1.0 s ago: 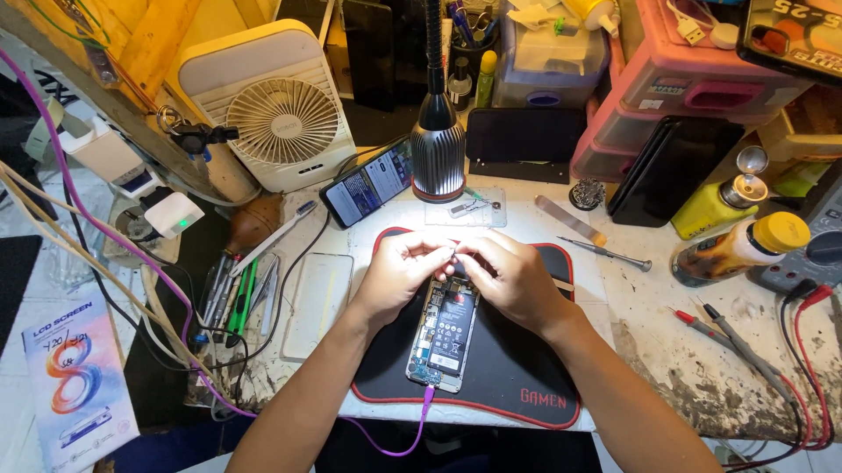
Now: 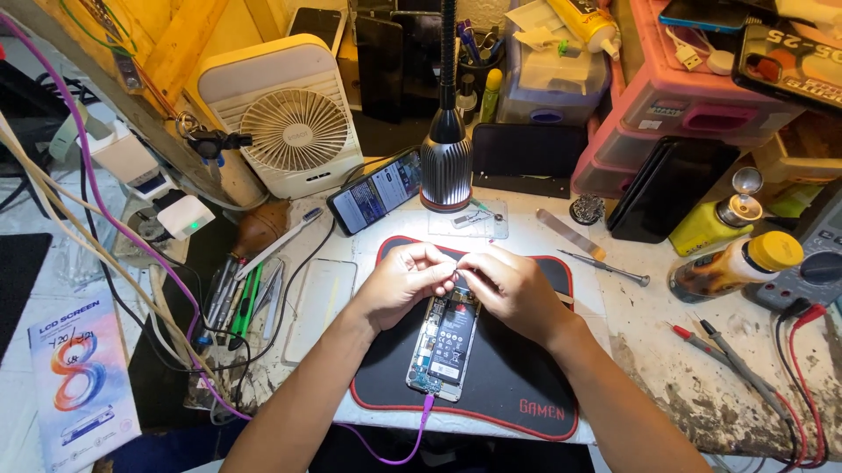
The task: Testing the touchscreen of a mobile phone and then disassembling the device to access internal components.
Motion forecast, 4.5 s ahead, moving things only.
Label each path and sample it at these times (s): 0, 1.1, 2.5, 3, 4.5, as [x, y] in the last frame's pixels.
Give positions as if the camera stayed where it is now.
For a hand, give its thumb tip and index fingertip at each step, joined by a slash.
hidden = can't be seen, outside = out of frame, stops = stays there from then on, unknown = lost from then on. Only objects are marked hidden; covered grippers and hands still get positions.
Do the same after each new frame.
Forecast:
left hand: [453, 267]/[451, 266] [459, 264]/[459, 265] [457, 263]/[459, 265] [460, 272]/[466, 276] [455, 267]/[458, 276]
right hand: [463, 272]/[457, 266] [457, 269]/[456, 268] [467, 266]/[462, 270] [467, 274]/[466, 283] [458, 272]/[454, 270]

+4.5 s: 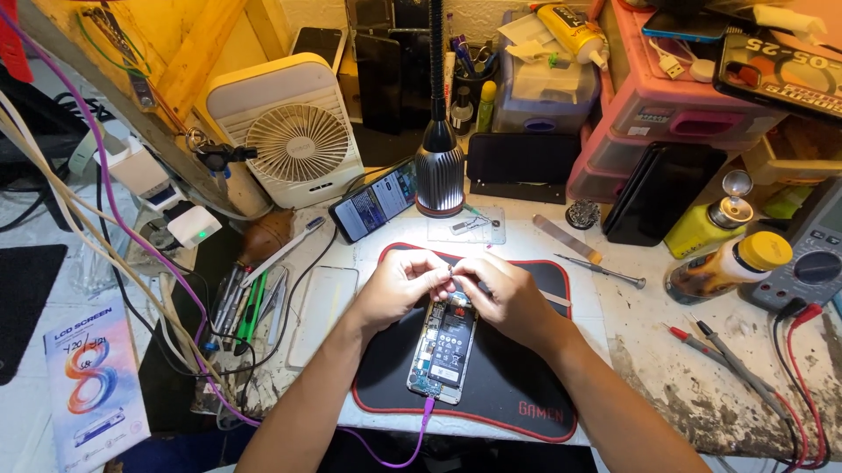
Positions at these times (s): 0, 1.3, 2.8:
left hand: [453, 271]/[455, 280] [456, 269]/[457, 275] [445, 253]/[455, 262]

